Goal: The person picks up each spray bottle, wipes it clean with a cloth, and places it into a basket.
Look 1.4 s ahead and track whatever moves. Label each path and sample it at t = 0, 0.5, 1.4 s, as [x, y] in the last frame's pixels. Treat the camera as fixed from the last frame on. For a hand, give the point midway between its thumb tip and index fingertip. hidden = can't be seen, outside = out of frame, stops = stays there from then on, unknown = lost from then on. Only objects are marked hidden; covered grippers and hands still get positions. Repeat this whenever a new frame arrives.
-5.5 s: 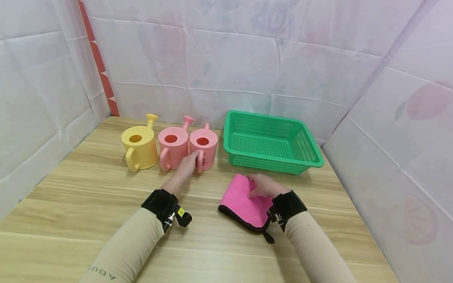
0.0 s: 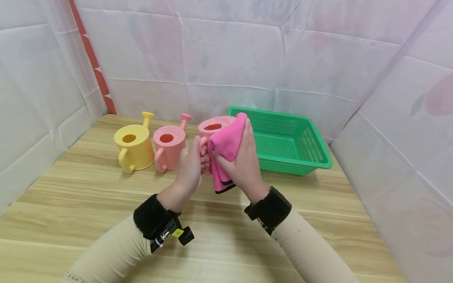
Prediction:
left hand: [207, 145] [206, 145] [193, 129]
right hand: [234, 133] [233, 130] [232, 143]

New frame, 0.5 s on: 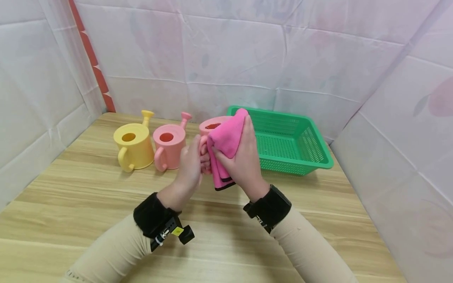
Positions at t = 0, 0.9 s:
left hand: [207, 144] [194, 129]
right hand: [234, 130] [233, 143]

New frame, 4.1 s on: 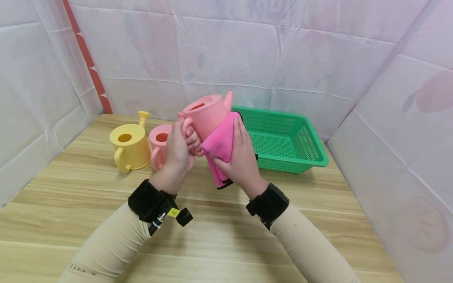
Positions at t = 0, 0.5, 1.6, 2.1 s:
left hand: [190, 125] [200, 133] [200, 135] [189, 129]

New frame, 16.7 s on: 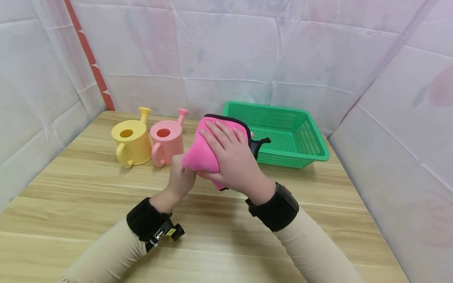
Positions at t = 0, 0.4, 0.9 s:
pink cloth with black trim: [211, 147] [216, 146] [224, 154]
left hand: [200, 163] [197, 149] [180, 140]
right hand: [205, 152] [213, 148] [228, 142]

